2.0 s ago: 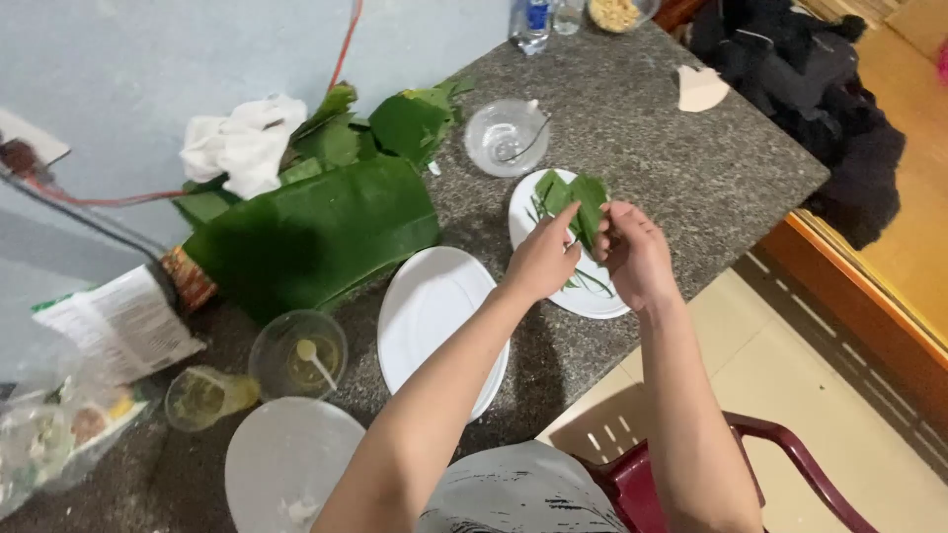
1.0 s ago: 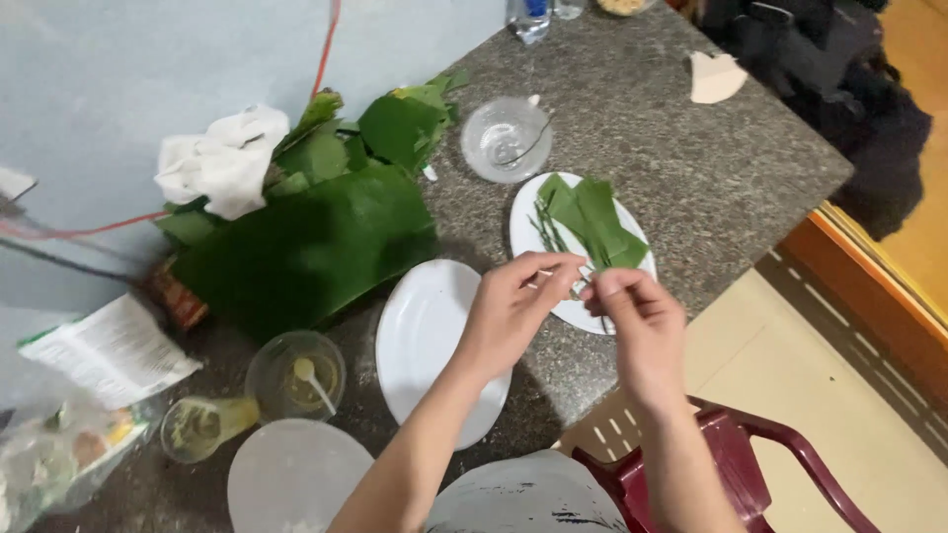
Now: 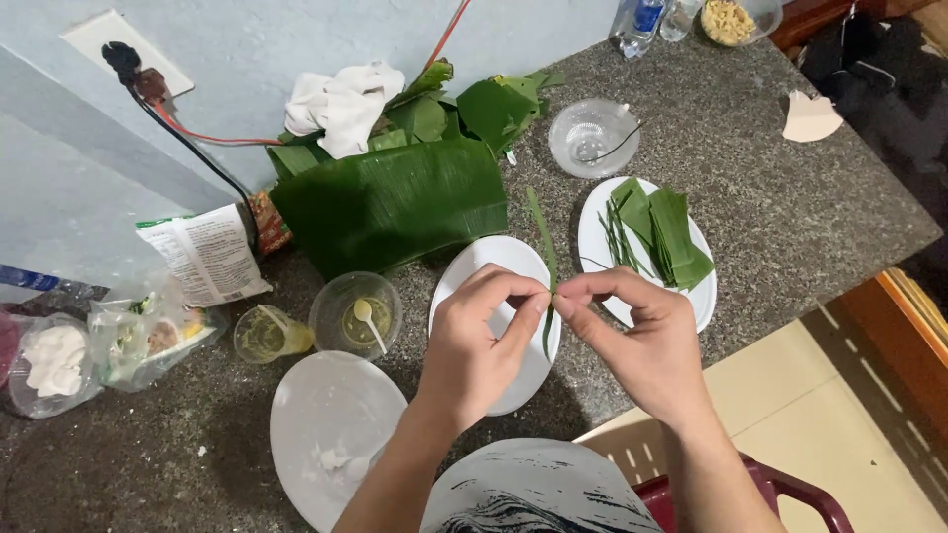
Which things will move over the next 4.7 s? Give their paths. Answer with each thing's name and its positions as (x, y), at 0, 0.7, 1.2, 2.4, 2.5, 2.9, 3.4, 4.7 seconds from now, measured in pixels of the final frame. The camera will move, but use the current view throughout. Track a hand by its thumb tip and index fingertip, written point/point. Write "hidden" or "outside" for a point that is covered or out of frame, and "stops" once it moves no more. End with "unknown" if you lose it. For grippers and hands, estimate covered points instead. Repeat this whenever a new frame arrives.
thin banana leaf strip: (552, 281) (554, 292) (556, 289) (558, 290) (559, 290) (561, 292) (564, 289) (585, 283)
left hand: (539, 296)/(545, 301) (540, 309)/(550, 313) (537, 301)/(548, 307) (540, 304)/(551, 313) (542, 304)/(552, 314) (546, 300)/(552, 308) (549, 298)/(554, 304) (564, 333)/(562, 315)
right hand: (557, 307)/(558, 292) (554, 321)/(556, 311) (558, 314)/(559, 305) (562, 315)/(564, 299) (561, 315)/(563, 301) (564, 311)/(566, 303) (568, 307)/(570, 302) (582, 302)/(580, 295)

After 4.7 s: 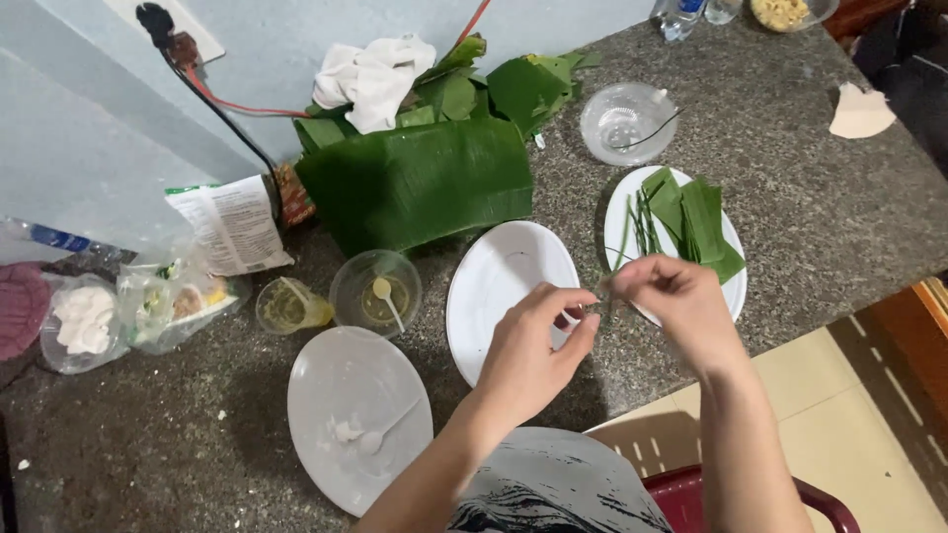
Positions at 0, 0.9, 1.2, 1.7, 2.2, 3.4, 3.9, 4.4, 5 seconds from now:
left hand: (592, 319)/(589, 300) (484, 301)/(493, 297) (471, 290)/(480, 288) (474, 294)/(484, 291) (472, 308)/(482, 304) (487, 341)/(493, 335) (483, 348)/(488, 342) (524, 324)/(530, 317) (540, 325)/(546, 319)
right hand: (610, 289)/(608, 282) (597, 235)/(592, 227) (558, 225)/(551, 221) (559, 275)/(565, 247) (565, 266)/(564, 246) (649, 264)/(664, 251) (645, 246)/(647, 255) (705, 199)/(694, 196) (727, 192)/(716, 193)

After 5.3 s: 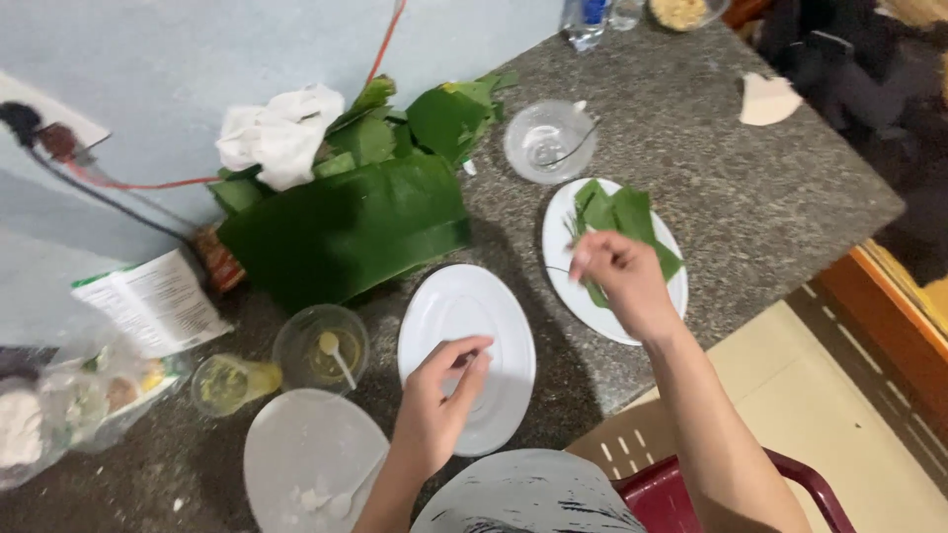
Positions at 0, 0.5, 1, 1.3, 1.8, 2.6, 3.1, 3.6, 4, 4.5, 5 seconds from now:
thin banana leaf strip: (591, 256) (478, 320) (455, 316) (442, 318) (467, 326) (485, 343) (493, 343) (498, 336) (503, 334) (500, 339) (498, 354)
left hand: (484, 360)/(495, 343) (474, 342)/(483, 343) (459, 332)/(460, 338) (441, 320)/(443, 327) (463, 343)/(465, 341) (478, 356)/(477, 360) (482, 347)/(484, 359) (482, 343)/(487, 350) (491, 344)/(490, 347) (491, 352)/(490, 360) (469, 351)/(475, 360)
right hand: (576, 252)/(577, 266) (503, 352)/(497, 348) (512, 359)/(507, 356) (518, 375)/(494, 359) (496, 353)/(486, 338) (494, 366)/(492, 357) (504, 366)/(501, 362) (517, 358)/(508, 340) (519, 352)/(512, 342) (515, 358)/(507, 355) (528, 357)/(526, 358)

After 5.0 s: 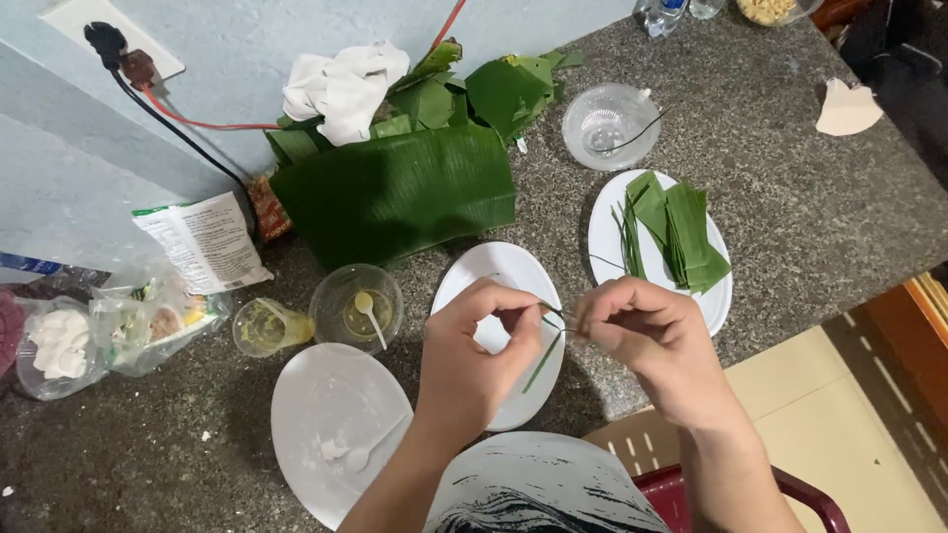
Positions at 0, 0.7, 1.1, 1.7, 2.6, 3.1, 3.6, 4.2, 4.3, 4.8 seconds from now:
thin banana leaf strip: (560, 323) (551, 324) (559, 289) (461, 313) hidden hidden hidden hidden hidden hidden
thin banana leaf strip: hidden hidden hidden hidden hidden hidden (649, 257) (589, 287) (581, 293) (575, 318)
left hand: (532, 316)/(538, 325) (520, 309)/(530, 320) (449, 299)/(459, 300) (450, 282)/(462, 284) (530, 356)/(528, 367) (522, 342)/(521, 355) (523, 341)/(524, 358) (588, 300)/(592, 290) (576, 306)/(577, 306) (563, 328)/(564, 328)
right hand: (588, 330)/(588, 331) (583, 339)/(581, 316) (674, 306)/(678, 269) (693, 275)/(691, 280) (642, 272)/(653, 246) (637, 260)/(642, 260) (649, 250)/(648, 258) (595, 312)/(591, 303) (588, 316)/(584, 312) (579, 338)/(579, 335)

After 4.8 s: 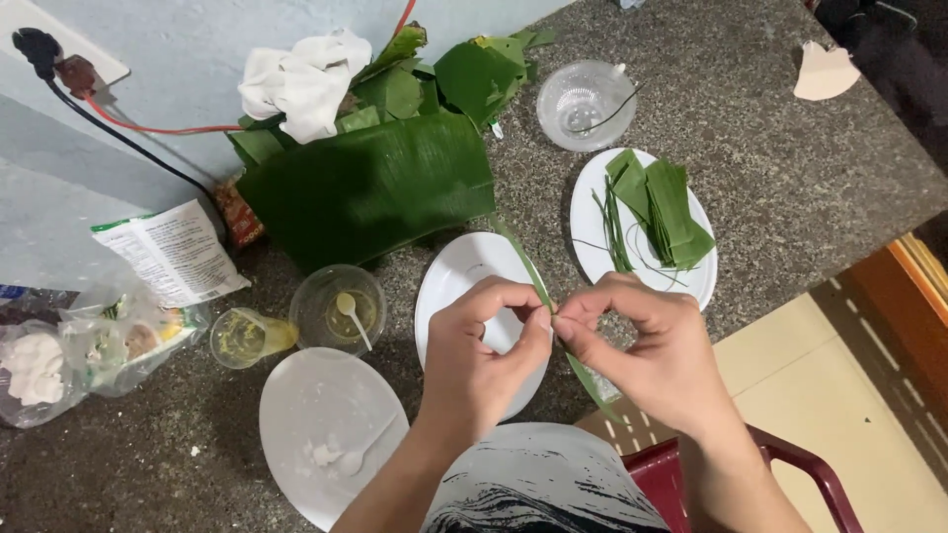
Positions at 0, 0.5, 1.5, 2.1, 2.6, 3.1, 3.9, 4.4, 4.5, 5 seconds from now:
thin banana leaf strip: (552, 309) (553, 301) (541, 299) (491, 275) (480, 280) hidden hidden hidden hidden hidden
left hand: (541, 320)/(542, 320) (538, 305)/(544, 302) (532, 319)/(536, 320) (433, 279)/(439, 278) (480, 290)/(481, 290) (495, 294)/(502, 281) (482, 299)/(490, 284) (488, 301)/(497, 288) stops
right hand: (558, 330)/(558, 326) (567, 316)/(561, 309) (549, 318)/(550, 299) (672, 316)/(655, 297) (583, 298)/(552, 290) (645, 203)/(640, 202) (588, 253)/(599, 248) (660, 226)/(650, 230) (666, 237)/(660, 241) (620, 253)/(626, 249)

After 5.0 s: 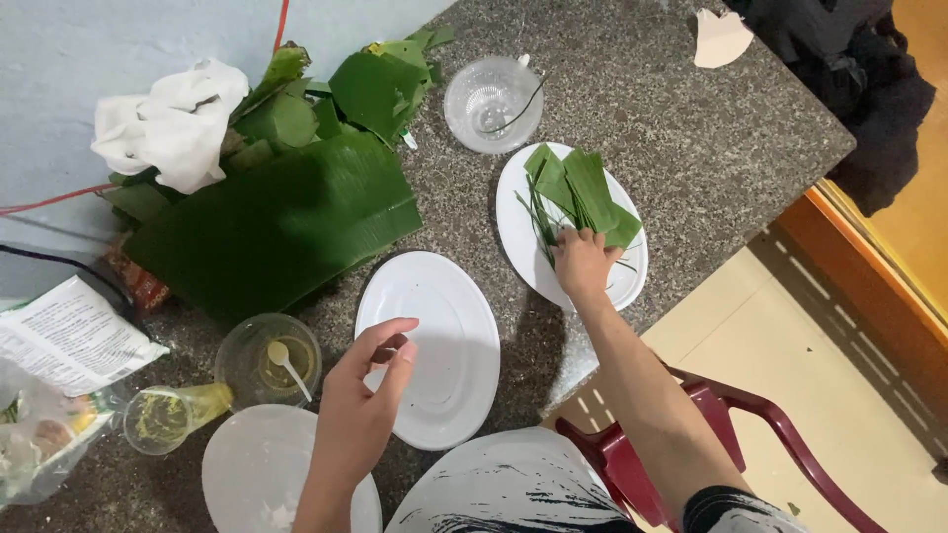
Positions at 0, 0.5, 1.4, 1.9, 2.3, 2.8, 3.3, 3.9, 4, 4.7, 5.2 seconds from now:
thin banana leaf strip: hidden hidden (619, 210) (461, 311) (445, 328) (439, 325) (424, 321) (427, 347) (425, 348) (421, 357) (415, 363)
left hand: (407, 352)/(419, 330) (422, 352)/(435, 331) (448, 358)/(460, 337) (455, 323)/(458, 314) (430, 331)/(438, 331) (430, 341)/(433, 351) (425, 353)/(428, 359) (423, 362)/(428, 358) (415, 367)/(421, 366) (418, 371)/(420, 380) (406, 374)/(407, 380)
right hand: (555, 247)/(561, 242) (565, 238)/(570, 226) (626, 195)/(624, 195) (461, 332)/(467, 318) (446, 342)/(445, 330) (443, 348)/(436, 342) (497, 353)/(488, 348) (456, 351)/(455, 343) (436, 367)/(432, 347) (429, 367)/(429, 364) (441, 362)/(441, 367)

